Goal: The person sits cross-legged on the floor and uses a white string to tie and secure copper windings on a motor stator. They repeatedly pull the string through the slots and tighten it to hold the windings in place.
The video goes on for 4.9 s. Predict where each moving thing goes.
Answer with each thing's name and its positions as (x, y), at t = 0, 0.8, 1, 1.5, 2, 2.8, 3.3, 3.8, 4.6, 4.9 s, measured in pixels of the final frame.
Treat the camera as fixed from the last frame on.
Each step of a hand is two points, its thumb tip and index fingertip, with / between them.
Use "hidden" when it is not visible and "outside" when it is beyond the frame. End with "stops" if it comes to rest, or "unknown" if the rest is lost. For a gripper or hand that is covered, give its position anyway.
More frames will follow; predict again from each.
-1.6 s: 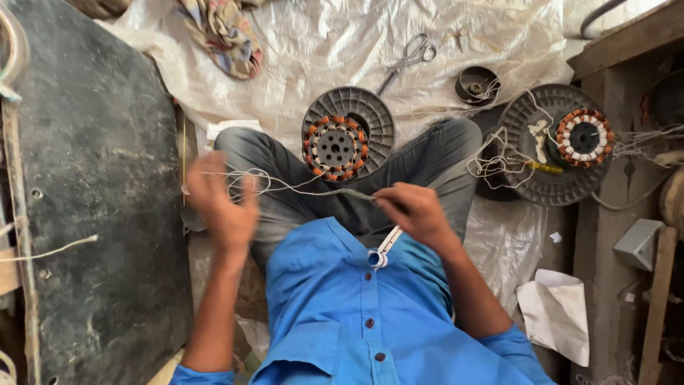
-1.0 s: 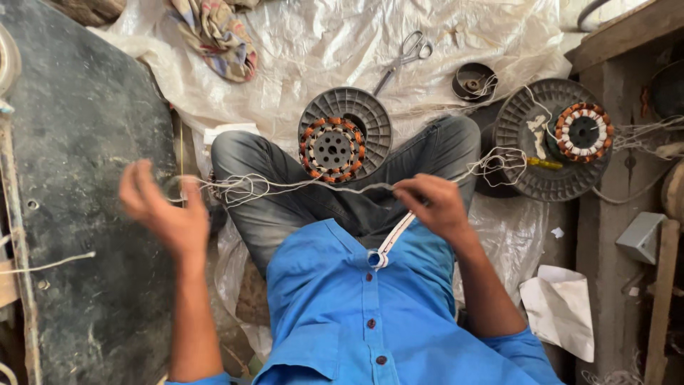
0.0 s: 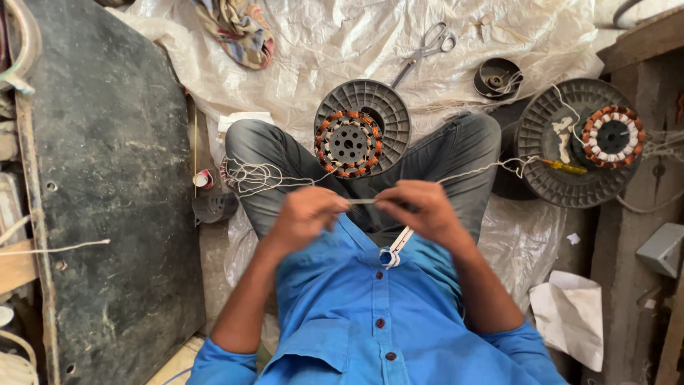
white string: (262, 179) (259, 175) (273, 179) (256, 176) (258, 176) (254, 174) (255, 174) (250, 172) (246, 178) (252, 175)
yellow-handled screwdriver: (563, 166) (563, 166) (563, 166) (563, 166) (563, 166) (563, 166) (563, 166) (563, 166) (556, 154) (500, 162)
left hand: (327, 210)/(340, 201) (209, 154)/(220, 157) (283, 173)/(253, 149) (329, 206)/(331, 204) (334, 210)/(326, 210) (355, 209)/(359, 200) (353, 202)/(352, 196) (348, 182)/(348, 177) (330, 181)/(329, 173) (306, 231)/(309, 217)
right hand: (382, 207)/(380, 199) (415, 191)/(416, 184) (390, 211)/(388, 203) (399, 198)/(397, 189) (420, 189)/(417, 184) (365, 206)/(359, 194) (366, 201)/(367, 191) (360, 173)/(363, 167) (549, 159)/(553, 156) (429, 169)/(441, 154)

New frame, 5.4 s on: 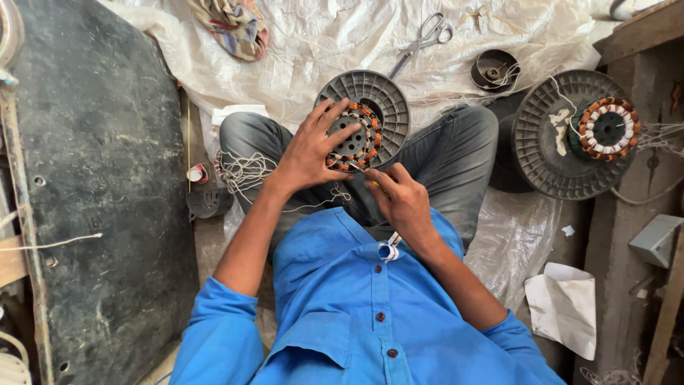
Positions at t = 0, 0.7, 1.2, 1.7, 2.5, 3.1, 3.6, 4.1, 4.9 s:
yellow-handled screwdriver: (369, 179) (379, 170) (382, 176) (373, 166) (377, 166) (376, 169) (519, 150) (556, 152) (556, 152)
left hand: (352, 177)/(360, 124) (378, 169)/(354, 127) (377, 167)/(356, 126) (379, 169)/(357, 126) (376, 169)/(355, 126) (373, 170)/(358, 129) (374, 169)/(360, 126) (322, 196)/(314, 186) (337, 212)/(334, 206)
right hand: (368, 185)/(366, 171) (380, 181)/(383, 168) (390, 170)/(377, 174) (374, 175)/(381, 167) (374, 170)/(380, 180) (372, 175)/(379, 168) (506, 149)/(518, 140) (505, 143)/(502, 143) (351, 212)/(348, 206)

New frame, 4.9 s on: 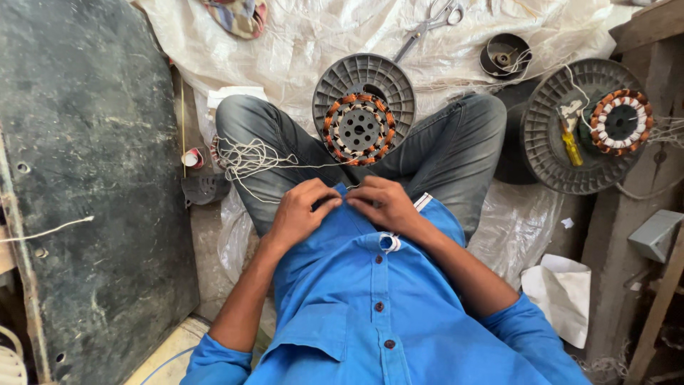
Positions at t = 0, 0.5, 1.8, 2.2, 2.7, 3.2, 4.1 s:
left hand: (338, 204)/(335, 197) (364, 180)/(358, 175) (366, 172)/(361, 155) (373, 165)/(362, 150) (374, 160)/(371, 152) (368, 164)/(362, 149) (371, 167)/(366, 162)
right hand: (352, 204)/(349, 197) (382, 176)/(384, 171) (367, 143)/(366, 133) (369, 134)/(367, 126) (370, 139)/(370, 129) (372, 135)/(371, 129) (357, 243)/(334, 227)

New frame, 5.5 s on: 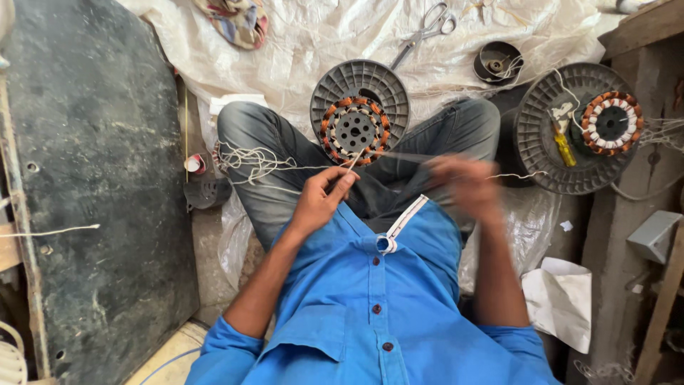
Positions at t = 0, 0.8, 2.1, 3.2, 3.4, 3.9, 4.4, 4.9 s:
white string: (267, 164) (392, 144) (405, 145) (513, 168) (458, 134) (513, 169) (513, 169) (523, 171)
left hand: (352, 177)/(358, 179) (352, 175)/(353, 169) (345, 180)/(343, 174) (348, 173)/(345, 167) (339, 174)/(336, 168) (343, 175)/(340, 169) (344, 178)/(342, 173) (351, 170)/(349, 163)
right hand: (454, 171)/(440, 171) (559, 119)/(561, 123) (538, 131)/(524, 136) (394, 173)/(395, 166) (533, 125)/(526, 131) (417, 168)/(415, 167) (381, 178)/(388, 159) (466, 133)/(468, 137)

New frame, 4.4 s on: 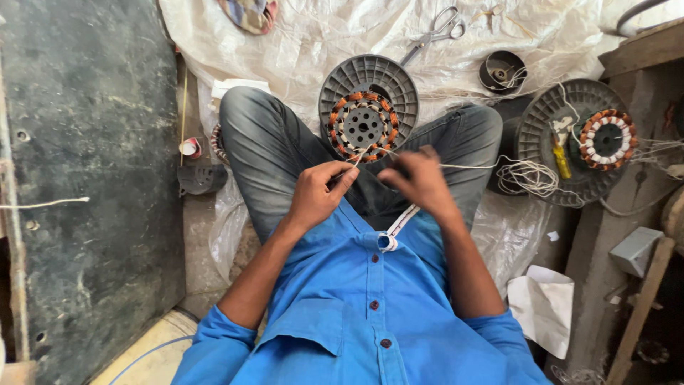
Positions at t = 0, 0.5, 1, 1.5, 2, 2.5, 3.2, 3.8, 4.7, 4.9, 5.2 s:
white string: (524, 178) (534, 180) (540, 182) (537, 175) (534, 176) (532, 177) (535, 178) (535, 182) (543, 176) stops
left hand: (356, 173)/(353, 168) (364, 166)/(362, 158) (377, 151)/(381, 149) (369, 161)/(369, 145) (371, 165)/(369, 145) (372, 170)/(369, 147) (373, 166)/(368, 145) (361, 167)/(366, 146) (375, 208)/(371, 200) (370, 198)/(361, 192) (364, 198)/(359, 188)
right hand: (389, 177)/(398, 158) (478, 138)/(479, 142) (373, 174)/(375, 162) (382, 164)/(388, 157) (374, 138)/(378, 132) (400, 168)/(404, 158) (375, 178)/(376, 165) (375, 200)/(368, 187) (398, 205)/(394, 201) (417, 198)/(413, 196) (458, 171)/(455, 171)

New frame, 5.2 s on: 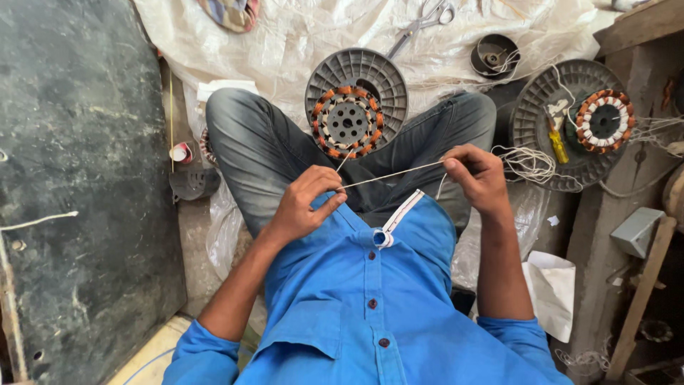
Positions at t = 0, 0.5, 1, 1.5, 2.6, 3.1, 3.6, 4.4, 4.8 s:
white string: (524, 165) (517, 166) (513, 169) (517, 169) (440, 175) (353, 143) (352, 190) (338, 169) (238, 145)
left hand: (346, 197)/(341, 187) (338, 214)/(339, 204) (258, 198)/(261, 197) (298, 205)/(317, 189) (337, 196)/(339, 164) (182, 138)/(188, 131) (340, 204)/(348, 187) (281, 165)/(286, 159) (323, 184)/(318, 159)
right hand: (442, 163)/(439, 163) (380, 214)/(378, 208) (419, 178)/(420, 174) (366, 194)/(367, 185) (357, 190)/(358, 180) (436, 155)/(440, 151) (365, 194)/(366, 186) (384, 183)/(387, 176) (366, 192)/(368, 185)

